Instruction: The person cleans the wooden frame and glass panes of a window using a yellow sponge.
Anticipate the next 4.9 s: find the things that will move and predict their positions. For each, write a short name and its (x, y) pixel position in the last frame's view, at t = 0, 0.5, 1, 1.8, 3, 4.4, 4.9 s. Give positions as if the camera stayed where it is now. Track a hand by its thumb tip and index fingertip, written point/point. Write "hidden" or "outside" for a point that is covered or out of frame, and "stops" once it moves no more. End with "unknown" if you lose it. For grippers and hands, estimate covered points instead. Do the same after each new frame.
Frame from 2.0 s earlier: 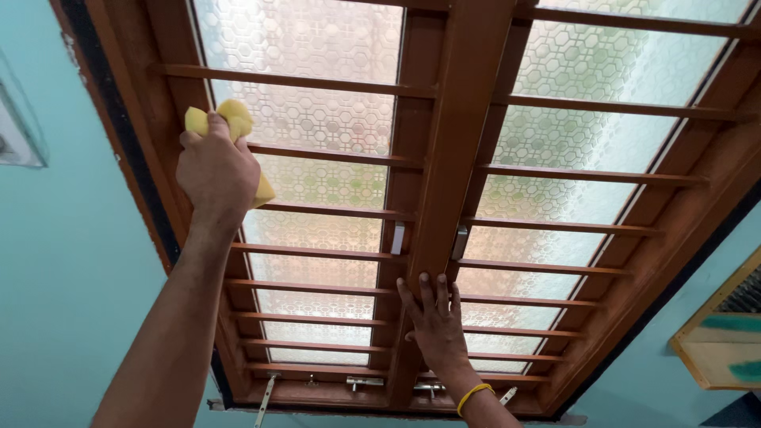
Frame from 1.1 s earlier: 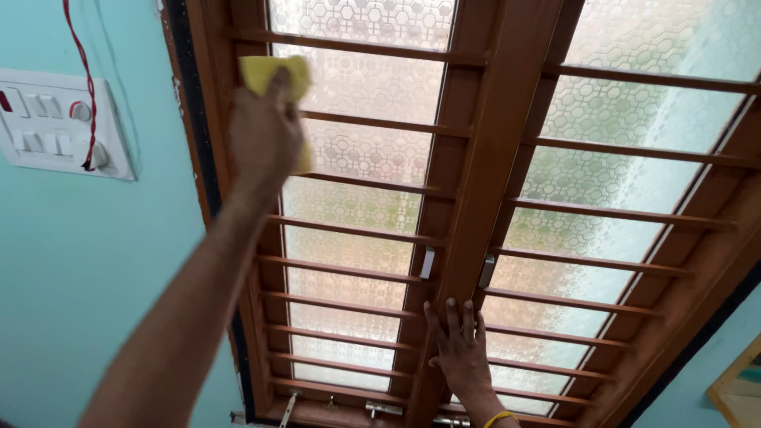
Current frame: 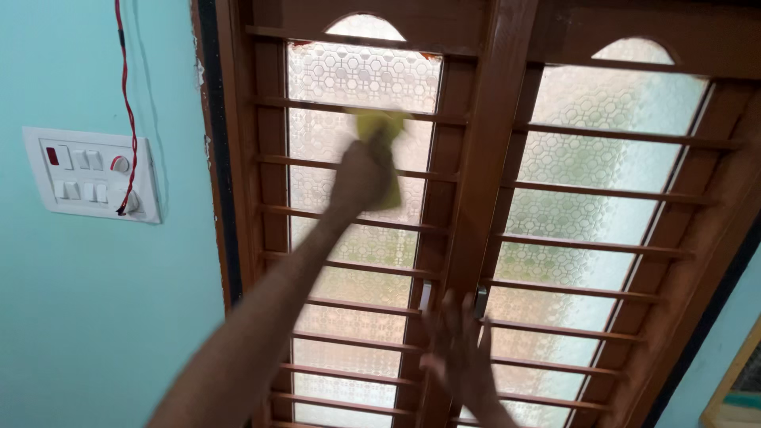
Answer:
yellow sponge cloth: (380, 149) (320, 108) (439, 156) (392, 63) (447, 269) (550, 57) (654, 61)
left hand: (383, 146)/(383, 131) (340, 106)/(324, 98) (442, 151)/(452, 121) (412, 29)/(397, 34) (464, 283)/(447, 246) (515, 151)/(491, 113) (510, 145)/(487, 109)
right hand: (416, 363)/(427, 306) (429, 292)/(443, 216) (430, 299)/(438, 228) (426, 292)/(439, 219) (483, 348)/(500, 324) (514, 81)/(528, 35) (637, 78)/(663, 38)

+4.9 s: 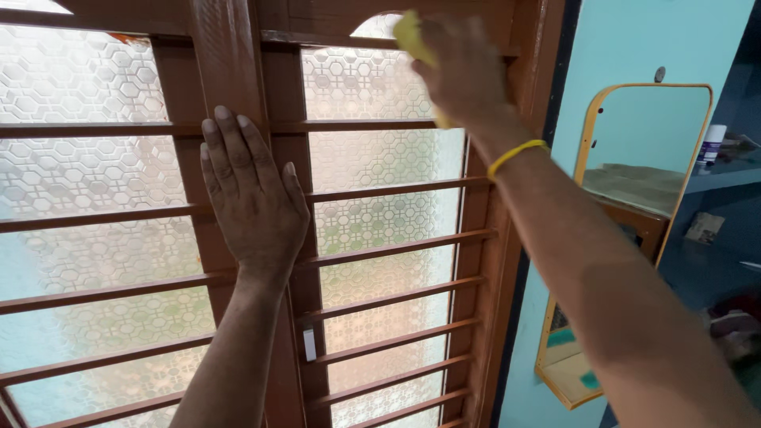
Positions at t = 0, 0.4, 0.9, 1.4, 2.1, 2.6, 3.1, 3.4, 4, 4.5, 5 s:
yellow sponge cloth: (419, 50) (498, 53) (478, 58) (293, 60) (478, 107) (439, 107) (330, 109) (492, 132) (399, 179) (342, 278) (446, 232)
left hand: (285, 160)/(240, 118) (284, 159)/(239, 118) (284, 158)/(238, 116) (266, 165)/(234, 124) (281, 204)/(250, 160) (277, 204)/(255, 162) (265, 207)/(234, 171) (262, 205)/(233, 169) (267, 205)/(244, 168) (272, 210)/(246, 171) (282, 305)/(276, 191)
right hand: (409, 69)/(419, 27) (488, 36)/outside (471, 71)/(496, 8) (298, 89)/(310, 17) (488, 126)/(479, 98) (430, 132)/(448, 87) (359, 152)/(330, 101) (485, 162)/(490, 118) (384, 204)/(402, 169) (355, 287)/(331, 237) (432, 256)/(439, 216)

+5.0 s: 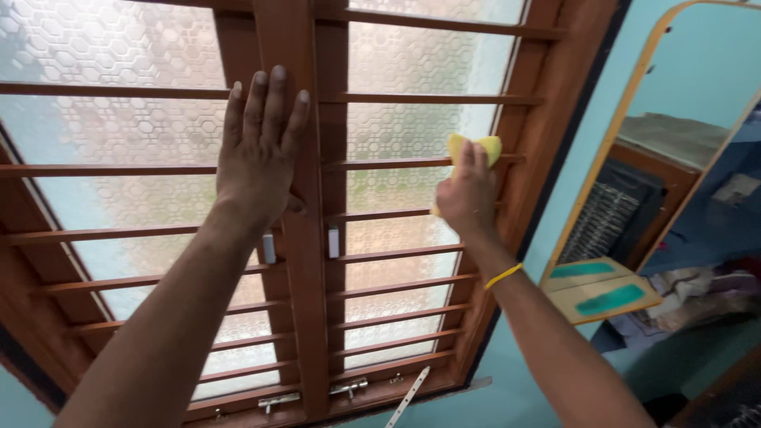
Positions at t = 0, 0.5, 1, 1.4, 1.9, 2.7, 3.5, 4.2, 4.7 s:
yellow sponge cloth: (468, 158) (337, 221) (454, 210) (343, 239) (465, 253) (437, 311) (339, 339) (417, 319) (395, 373)
left hand: (301, 209)/(303, 91) (272, 165)/(293, 84) (285, 185)/(315, 114) (299, 221)/(306, 120) (279, 200)/(319, 133) (264, 205)/(306, 141) (310, 239)/(307, 136) (304, 248)/(297, 150) (313, 241)/(308, 142)
right hand: (450, 181)/(465, 140) (349, 243)/(349, 187) (441, 230)/(456, 193) (348, 262)/(347, 219) (458, 265)/(470, 232) (438, 319)/(442, 283) (334, 357)/(343, 312) (404, 342)/(416, 310) (395, 381)/(397, 348)

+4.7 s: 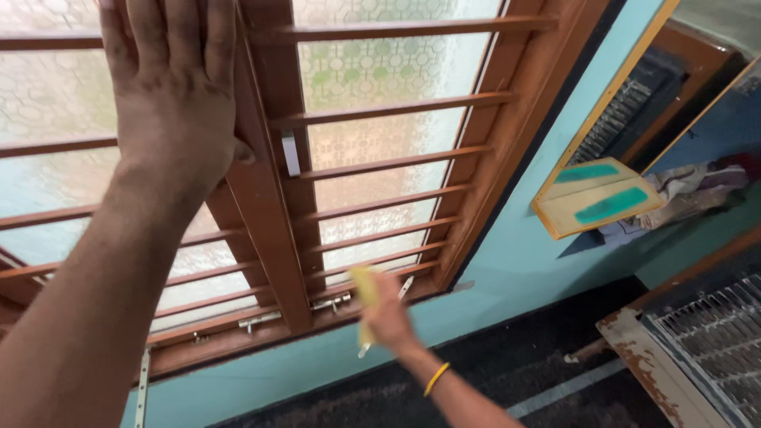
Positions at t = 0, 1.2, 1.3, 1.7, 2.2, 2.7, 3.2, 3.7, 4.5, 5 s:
yellow sponge cloth: (366, 295) (419, 289) (429, 276) (348, 294) (401, 309) (317, 373) (375, 327) (419, 281) (417, 282) (342, 337)
left hand: (253, 153)/outside (265, 269)/(282, 204) (260, 260)/(286, 204) (263, 256)/(293, 207) (264, 255)/(285, 202) (261, 256)/(287, 205) (266, 260)/(289, 207) (267, 255)/(291, 205) stops
right hand: (367, 302)/(369, 270) (418, 294)/(434, 266) (427, 283)/(439, 257) (336, 313)/(348, 282) (400, 309)/(408, 280) (329, 378)/(311, 353) (372, 347)/(375, 315) (416, 281)/(431, 254) (414, 275)/(431, 252) (344, 334)/(337, 312)

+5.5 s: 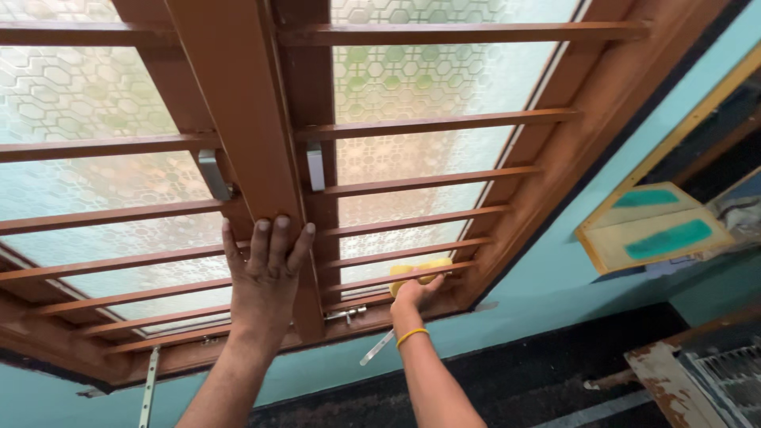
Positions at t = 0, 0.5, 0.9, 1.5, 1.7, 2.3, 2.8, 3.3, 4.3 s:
yellow sponge cloth: (416, 275) (374, 283) (380, 282) (430, 270) (363, 276) (439, 242) (427, 301) (466, 265) (450, 304)
right hand: (415, 269)/(442, 272) (372, 291)/(391, 276) (376, 293)/(395, 286) (438, 258)/(443, 252) (375, 264)/(370, 264) (440, 233)/(453, 230) (428, 298)/(443, 265) (461, 284)/(470, 252) (448, 302)/(464, 273)

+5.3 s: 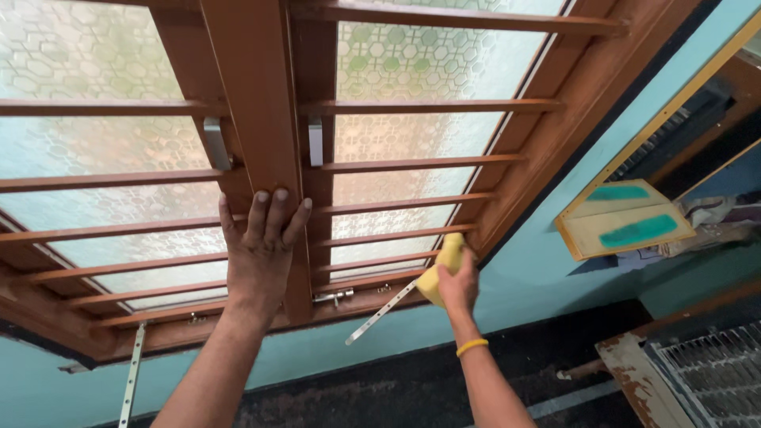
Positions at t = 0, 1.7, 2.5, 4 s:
yellow sponge cloth: (442, 266) (437, 236) (371, 243) (365, 118)
right hand: (445, 265)/(470, 250) (433, 241)/(452, 210) (375, 239)/(383, 212) (346, 132)/(361, 108)

